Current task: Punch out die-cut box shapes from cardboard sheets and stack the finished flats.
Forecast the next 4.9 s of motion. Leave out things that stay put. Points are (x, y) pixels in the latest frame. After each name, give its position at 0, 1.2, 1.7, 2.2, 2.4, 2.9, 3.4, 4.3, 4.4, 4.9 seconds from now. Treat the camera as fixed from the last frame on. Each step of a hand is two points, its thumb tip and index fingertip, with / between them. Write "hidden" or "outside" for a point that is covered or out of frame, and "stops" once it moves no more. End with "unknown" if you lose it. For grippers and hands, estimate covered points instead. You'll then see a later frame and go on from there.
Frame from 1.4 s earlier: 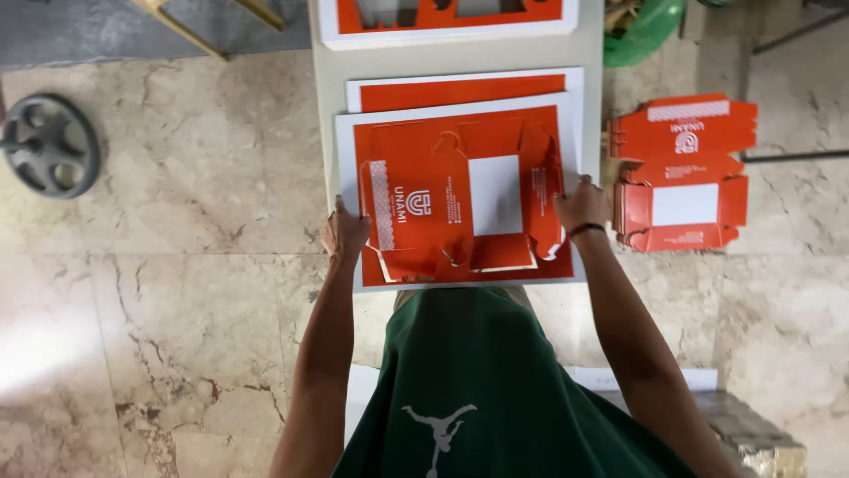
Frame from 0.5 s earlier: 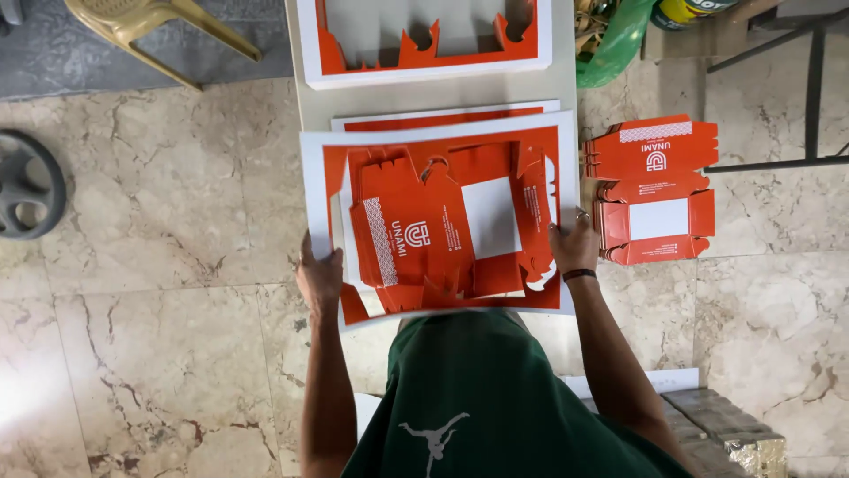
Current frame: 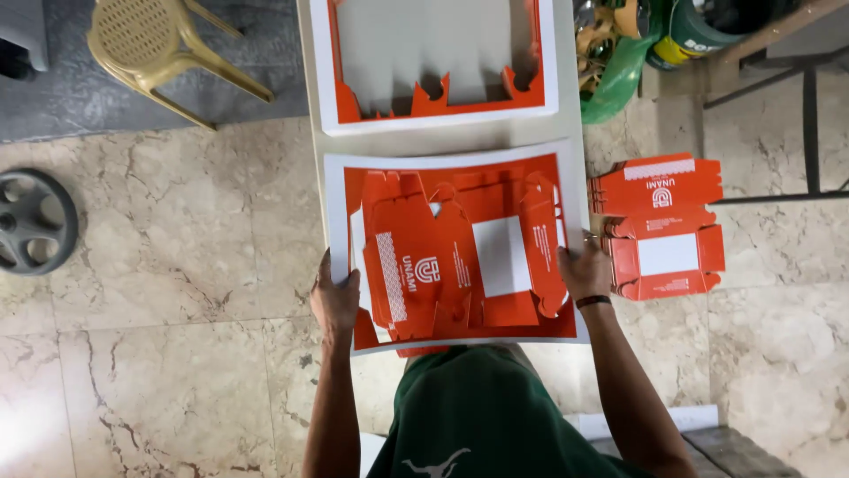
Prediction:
orange and white cardboard sheet border: (454, 246) (428, 25) (432, 35) (436, 40) stops
orange UNAMI die-cut box flat: (458, 259) (458, 259) (458, 259) (459, 263) (447, 267) (447, 279) (476, 236) (697, 233) (696, 228) (660, 225)
left hand: (355, 269)/(328, 249) (374, 84)/(349, 29) (365, 135)/(368, 126) (382, 264)/(337, 246) (398, 269)/(355, 253) (347, 293)/(348, 281) (383, 256)/(384, 232) (670, 156)/(690, 141) (672, 152)/(687, 137) (627, 180)/(621, 151)
right hand: (558, 249)/(576, 239) (513, 31)/(539, 0) (527, 120)/(527, 95) (530, 264)/(551, 235) (512, 254)/(543, 231) (544, 295)/(548, 282) (581, 273)/(578, 275) (708, 317)/(707, 319) (705, 309)/(701, 312) (663, 290)/(653, 309)

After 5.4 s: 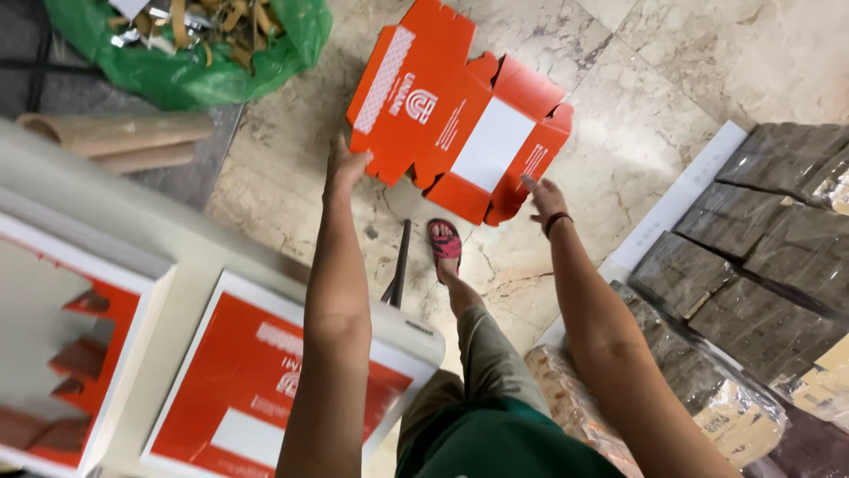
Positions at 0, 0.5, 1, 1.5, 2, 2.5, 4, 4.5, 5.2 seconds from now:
orange UNAMI die-cut box flat: (458, 122) (439, 144) stops
orange and white cardboard sheet border: (279, 405) (279, 405) (271, 402) (297, 415) (288, 437) (298, 423) (299, 408) (314, 399) (312, 395)
orange UNAMI die-cut box flat: (275, 405) (275, 405) (269, 414) (298, 425) (288, 448) (297, 434) (295, 417) (306, 409) (305, 405)
left hand: (374, 154)/(340, 131) (272, 391)/(251, 377) outside (336, 470)/(284, 465) (392, 373)/(308, 373) (349, 392)/(286, 352) (356, 433)/(376, 399) (376, 416)/(349, 372) (334, 447)/(317, 412)
right hand: (521, 171)/(544, 180) (413, 331)/(411, 318) (379, 383)/(382, 348) (444, 358)/(439, 347) (407, 445)/(408, 428) (321, 333)/(336, 332) (373, 427)/(391, 438) (378, 419)/(384, 426) (379, 425)/(391, 406)

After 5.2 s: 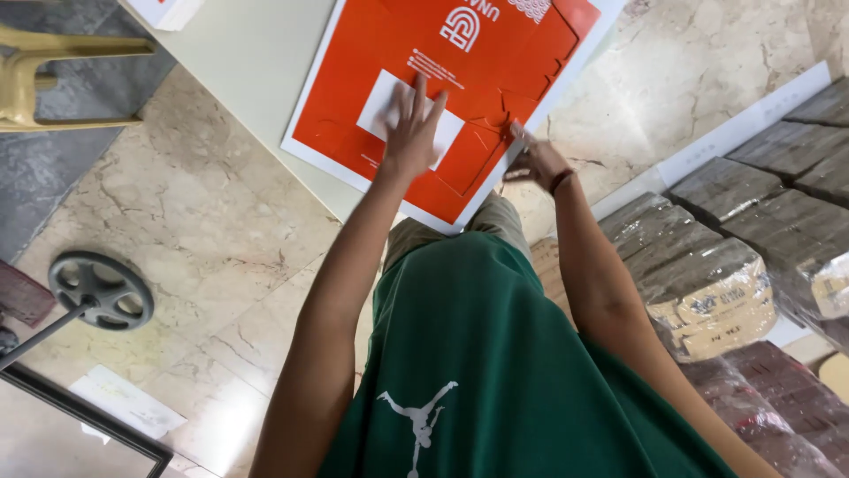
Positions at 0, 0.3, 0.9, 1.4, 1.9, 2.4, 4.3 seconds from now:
orange and white cardboard sheet border: (444, 73) (442, 66) (443, 68) (449, 67) (451, 90) (392, 141) (438, 86)
orange UNAMI die-cut box flat: (442, 73) (438, 66) (440, 68) (445, 67) (451, 93) (396, 141) (442, 88)
left hand: (443, 145)/(450, 88) (441, 190)/(427, 121) (424, 171)/(419, 100) (419, 163)/(407, 94) (358, 158)/(340, 150) (496, 230)/(493, 226) (465, 119)/(456, 82)
right hand: (511, 124)/(504, 138) (448, 192)/(461, 197) (455, 197)/(454, 201) (450, 214)/(449, 213) (506, 183)/(522, 183) (522, 47)/outside (612, 61)/(607, 68)

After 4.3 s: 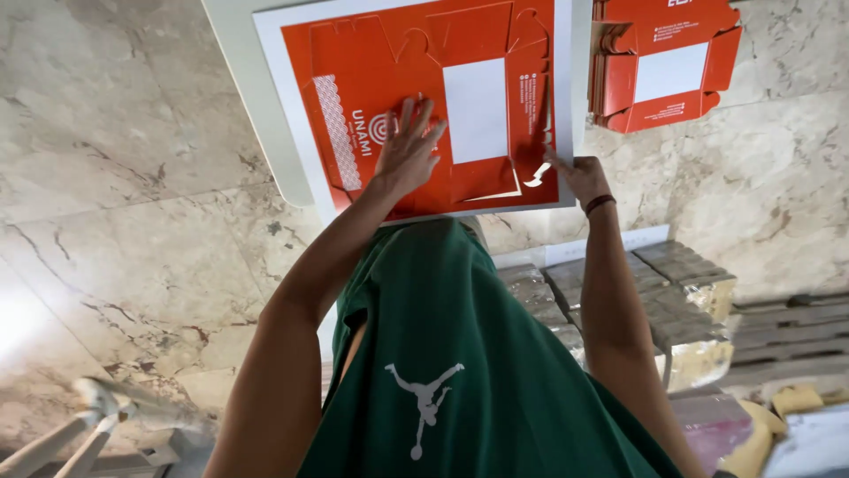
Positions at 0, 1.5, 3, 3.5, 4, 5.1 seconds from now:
orange and white cardboard sheet border: (424, 113) (431, 122) (445, 90) (437, 85) (419, 104) (402, 118)
orange UNAMI die-cut box flat: (427, 117) (429, 120) (443, 93) (435, 92) (421, 109) (401, 123)
left hand: (437, 156)/(443, 122) (439, 174)/(449, 115) (361, 161)/(305, 146) (329, 150)/(301, 142) (300, 178)/(267, 171) (295, 162)/(257, 139)
right hand: (558, 170)/(553, 172) (461, 186)/(454, 197) (552, 113)/(577, 87) unknown

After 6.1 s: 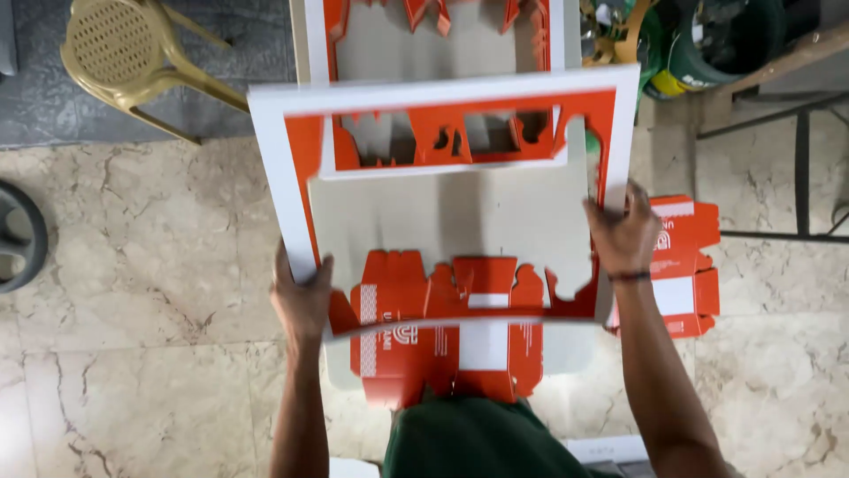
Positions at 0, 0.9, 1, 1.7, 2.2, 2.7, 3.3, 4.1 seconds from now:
orange and white cardboard sheet border: (448, 212) (433, 77) (429, 75) (435, 63) stops
orange UNAMI die-cut box flat: (448, 332) (448, 332) (448, 332) (448, 332) (441, 326) (455, 341) (660, 345) (754, 271)
left hand: (330, 258)/(283, 235) (355, 191)/(363, 160) (357, 182)/(363, 168) (364, 249)/(312, 218) (366, 321)/(359, 306) (350, 325)/(332, 298) (601, 258)/(618, 243) (666, 358)/(665, 331)
right hand: (587, 204)/(621, 185) (502, 182)/(501, 144) (513, 172)/(507, 152) (539, 248)/(567, 221) (527, 312)/(542, 301) (566, 359)/(562, 353) (693, 416)/(690, 409) (629, 383)/(629, 383)

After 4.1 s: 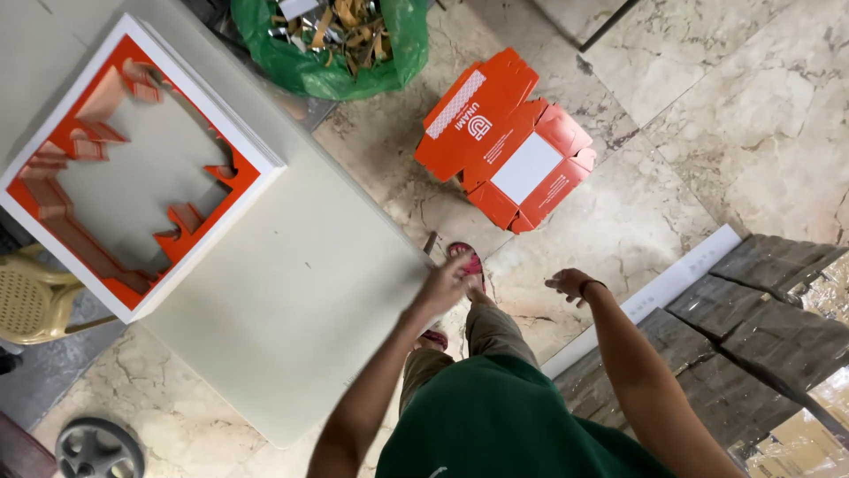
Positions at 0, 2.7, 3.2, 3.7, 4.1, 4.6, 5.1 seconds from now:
left hand: (479, 280)/(474, 251) outside outside outside outside outside outside
right hand: (543, 284)/(554, 279) outside unknown

